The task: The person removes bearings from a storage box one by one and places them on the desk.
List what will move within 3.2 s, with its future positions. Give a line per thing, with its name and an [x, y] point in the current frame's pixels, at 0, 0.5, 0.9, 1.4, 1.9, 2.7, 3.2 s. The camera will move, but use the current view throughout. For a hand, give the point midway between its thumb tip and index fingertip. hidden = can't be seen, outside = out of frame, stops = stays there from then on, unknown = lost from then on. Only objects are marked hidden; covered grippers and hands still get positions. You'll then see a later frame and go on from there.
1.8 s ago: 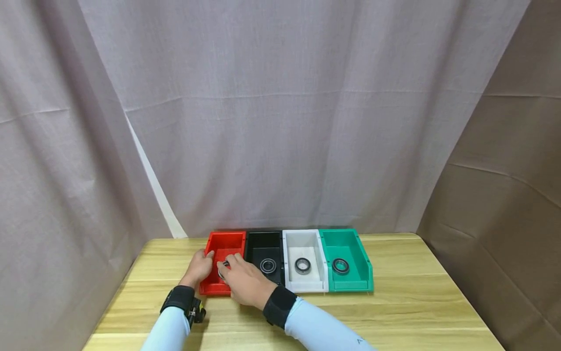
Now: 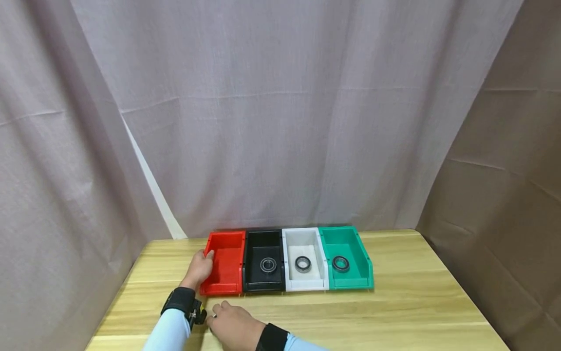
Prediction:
left hand: [224, 253] [224, 252] [221, 254] [221, 246] [245, 265] [251, 263] [254, 252]
right hand: [222, 336] [223, 335] [224, 328] [258, 281] [300, 268] stops

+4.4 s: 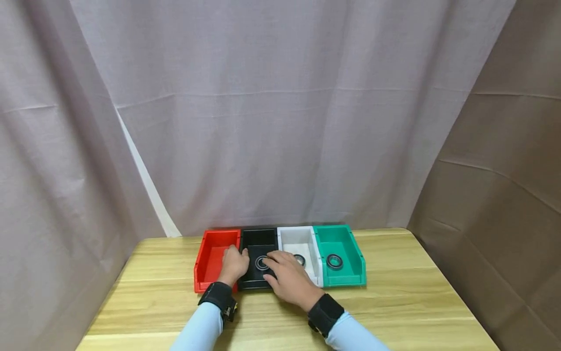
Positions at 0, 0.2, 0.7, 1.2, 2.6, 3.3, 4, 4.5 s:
black and silver ring bearing: [262, 263] [262, 263] hidden hidden [260, 254] [266, 283] [260, 309] [254, 318]
right hand: [273, 266] [268, 266] [264, 265] [267, 268] [264, 258] [269, 287] [270, 321] [258, 339]

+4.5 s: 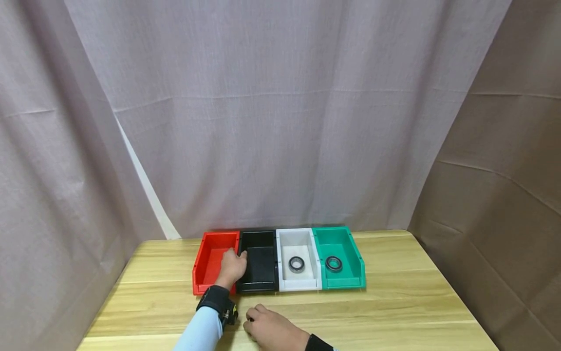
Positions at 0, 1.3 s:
right hand: [255, 341] [272, 295]

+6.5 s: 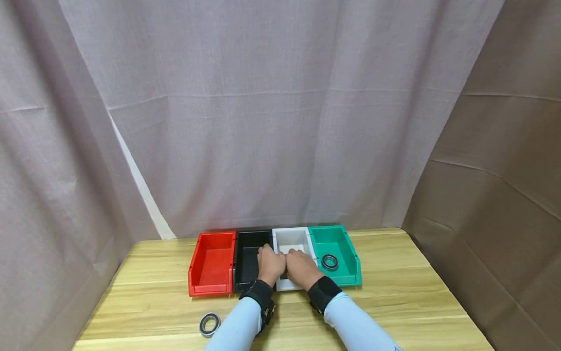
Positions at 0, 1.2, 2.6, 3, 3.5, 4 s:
black and silver ring bearing: hidden [297, 267] [298, 312] [299, 312] [299, 312] [304, 318]
right hand: [297, 266] [302, 272] [301, 330] [300, 333] [302, 329] [316, 285]

